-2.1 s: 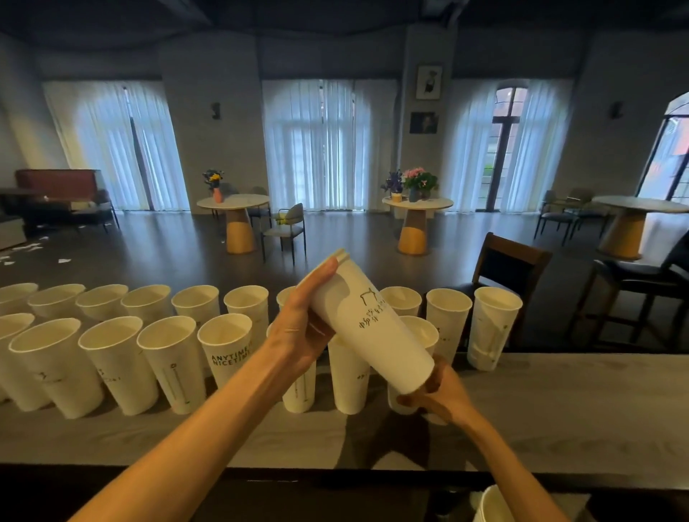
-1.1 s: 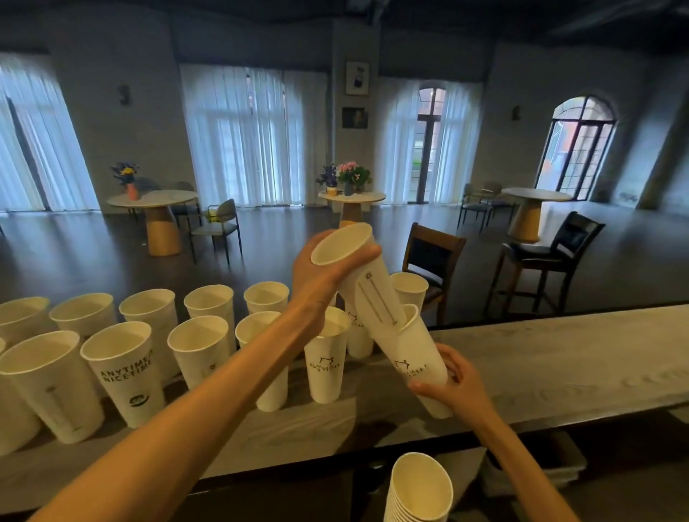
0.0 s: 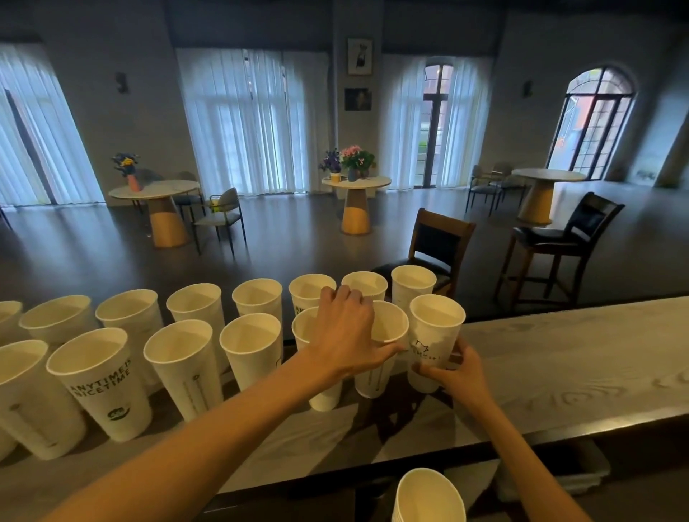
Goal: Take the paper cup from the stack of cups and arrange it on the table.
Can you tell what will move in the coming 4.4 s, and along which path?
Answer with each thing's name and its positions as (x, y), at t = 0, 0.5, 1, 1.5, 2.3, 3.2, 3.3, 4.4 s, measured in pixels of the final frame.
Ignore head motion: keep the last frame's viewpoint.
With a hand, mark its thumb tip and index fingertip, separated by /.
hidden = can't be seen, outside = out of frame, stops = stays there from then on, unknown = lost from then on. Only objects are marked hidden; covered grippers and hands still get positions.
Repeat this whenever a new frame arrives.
white paper cup with cat logo: (433, 343) (433, 343) (432, 342) (432, 345) (437, 359) (437, 359) (437, 359) hidden
white paper cup with line print: (379, 350) (384, 354) (379, 355) (374, 364) (374, 364) (374, 364) (374, 364) hidden
stack of white paper cups: (427, 502) (427, 502) (427, 502) (427, 502) outside (83, 494) (23, 506) outside
left hand: (405, 339)/(373, 299) (407, 342)/(369, 309) (403, 343)/(370, 306) (445, 368)/(434, 330) outside/(462, 507) outside outside unknown
right hand: (414, 367)/(443, 334) (416, 368)/(442, 334) (415, 376)/(436, 346) (449, 401)/(458, 375) outside outside outside unknown

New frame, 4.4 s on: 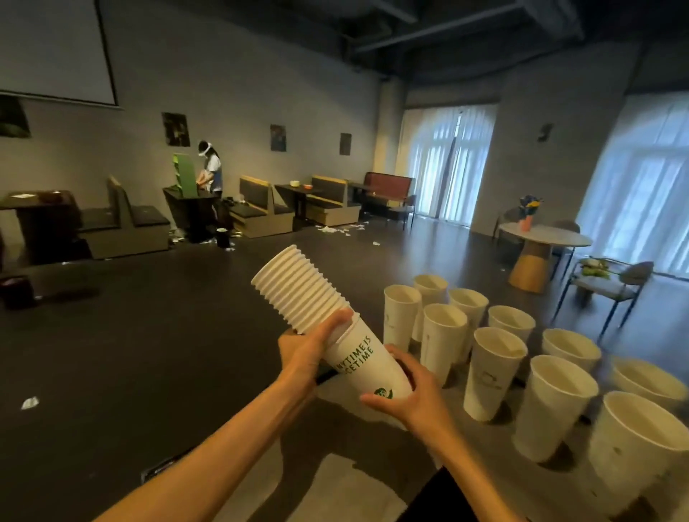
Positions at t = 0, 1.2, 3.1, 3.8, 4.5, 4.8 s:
stack of white paper cups: (332, 328) (298, 302) (423, 335) (400, 286) (432, 309) (509, 372)
white paper cup: hidden hidden hidden (448, 383) (440, 399) (458, 396)
left hand: (354, 316)/(325, 316) (297, 280)/(294, 275) (423, 304)/(411, 293) (428, 288)/(398, 267) (442, 282)/(426, 269) (535, 345)/(519, 320)
right hand: (359, 399)/(380, 349) (352, 354)/(369, 335) (461, 347)/(439, 353) (427, 398)/(458, 355) (466, 434)/(467, 415) (550, 377)/(514, 389)

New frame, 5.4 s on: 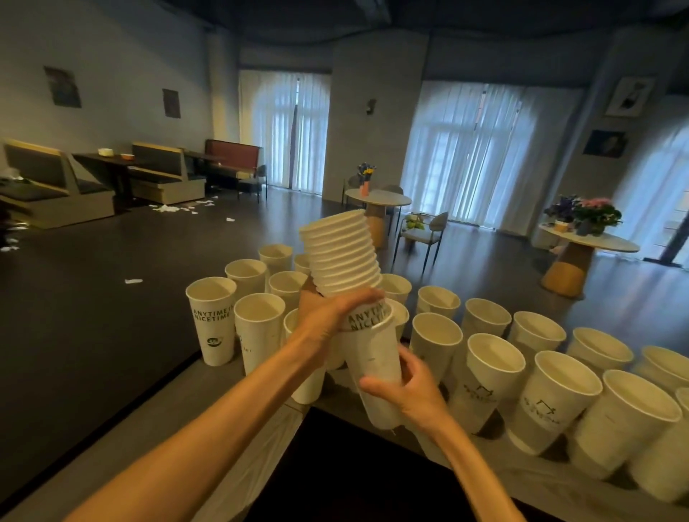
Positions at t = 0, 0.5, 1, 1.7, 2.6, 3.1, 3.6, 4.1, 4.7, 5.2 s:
stack of white paper cups: (347, 274) (279, 254) (313, 274) (422, 343) (371, 285) (503, 386) (505, 326) (477, 298) (549, 383) (678, 483)
white paper cup: (376, 371) (368, 374) (363, 379) (368, 368) stops
white paper cup with line print: hidden hidden hidden hidden hidden hidden (521, 436) (489, 425) (495, 428) (495, 428)
left hand: (386, 301)/(363, 275) (292, 236)/(275, 230) (319, 244)/(319, 239) (454, 323)/(420, 291) (383, 259)/(373, 245) (540, 352)/(513, 321) (564, 350)/(504, 301) (508, 277)/(477, 257) (585, 346)/(555, 323) outside/(671, 400)
right hand: (359, 383)/(373, 344) (346, 389)/(378, 350) (352, 395)/(371, 360) (422, 403)/(422, 369) (399, 417)/(418, 379) (535, 395)/(478, 406) (499, 456)/(507, 410) (465, 441)/(478, 402) (544, 473)/(548, 479) outside/(635, 508)

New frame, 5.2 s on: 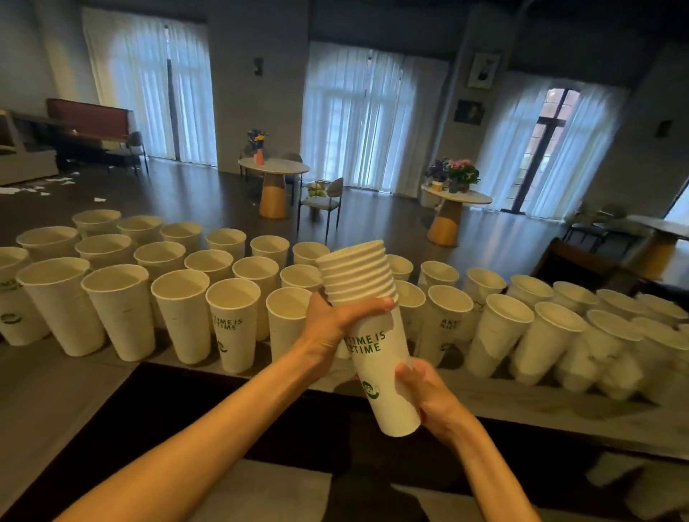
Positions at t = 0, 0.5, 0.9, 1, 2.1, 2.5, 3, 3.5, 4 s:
stack of white paper cups: (370, 337) (303, 266) (256, 251) (254, 257) (412, 326) (387, 252) (375, 268) (478, 357) (474, 289)
white paper cup with line print: hidden hidden hidden hidden hidden (414, 355) (398, 362) (394, 350) (394, 350)
left hand: (390, 306)/(373, 283) (327, 259)/(301, 240) (249, 215)/(246, 215) (243, 221)/(243, 220) (439, 292)/(407, 265) (419, 231)/(365, 198) (398, 234)/(361, 213) (516, 323)/(495, 297) (525, 295)/(464, 260)
right hand: (385, 370)/(372, 367) (329, 372)/(348, 326) (325, 369)/(351, 330) (322, 364)/(350, 330) (423, 359)/(406, 347) (393, 376)/(413, 333) (380, 382)/(397, 338) (488, 349)/(455, 362) (467, 386)/(482, 347)

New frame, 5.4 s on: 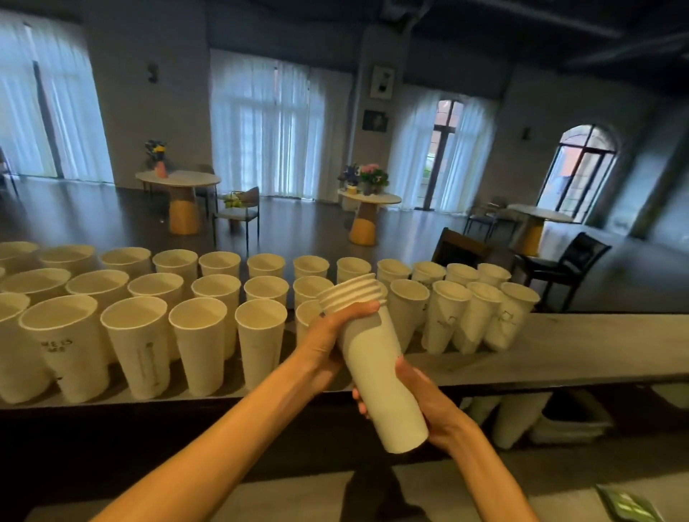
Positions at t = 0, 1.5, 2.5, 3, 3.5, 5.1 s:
stack of white paper cups: (374, 362) (462, 317) (430, 257) (457, 278) (519, 336) (570, 325)
left hand: (380, 316)/(374, 302) (480, 279)/(473, 267) (454, 227)/(403, 210) (469, 242)/(448, 228) (537, 292)/(510, 283) (593, 283)/(549, 277)
right hand: (388, 367)/(356, 375) (477, 309)/(438, 324) (414, 370)/(420, 336) (416, 386)/(417, 349) (551, 340)/(493, 340) (592, 312)/(538, 326)

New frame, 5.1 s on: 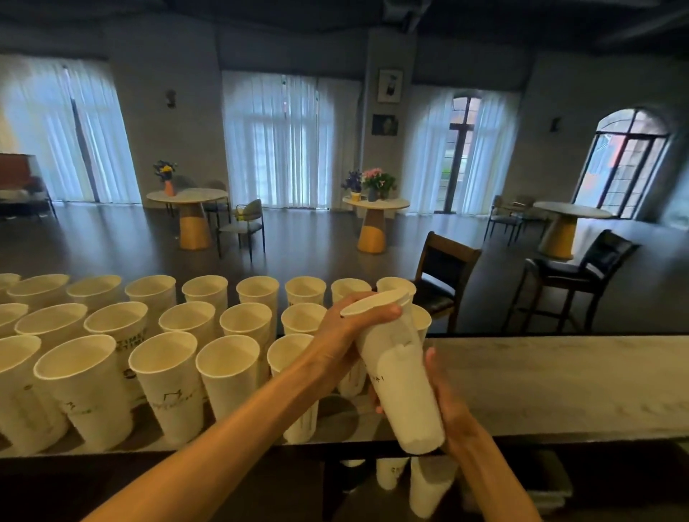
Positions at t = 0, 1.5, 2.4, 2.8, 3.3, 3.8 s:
white paper cup with line print: hidden (443, 386) (423, 385) (422, 384) stops
white paper cup: hidden (382, 392) (369, 387) (365, 383) stops
left hand: (406, 311)/(392, 297) (419, 378)/(366, 337) (394, 418)/(361, 378) (387, 423)/(363, 390) (378, 435)/(354, 399) (373, 438)/(350, 402)
right hand: (415, 354)/(379, 367) (427, 409)/(447, 376) (409, 442)/(425, 400) (404, 440)/(423, 399) (400, 438)/(421, 400) (400, 442)/(417, 403)

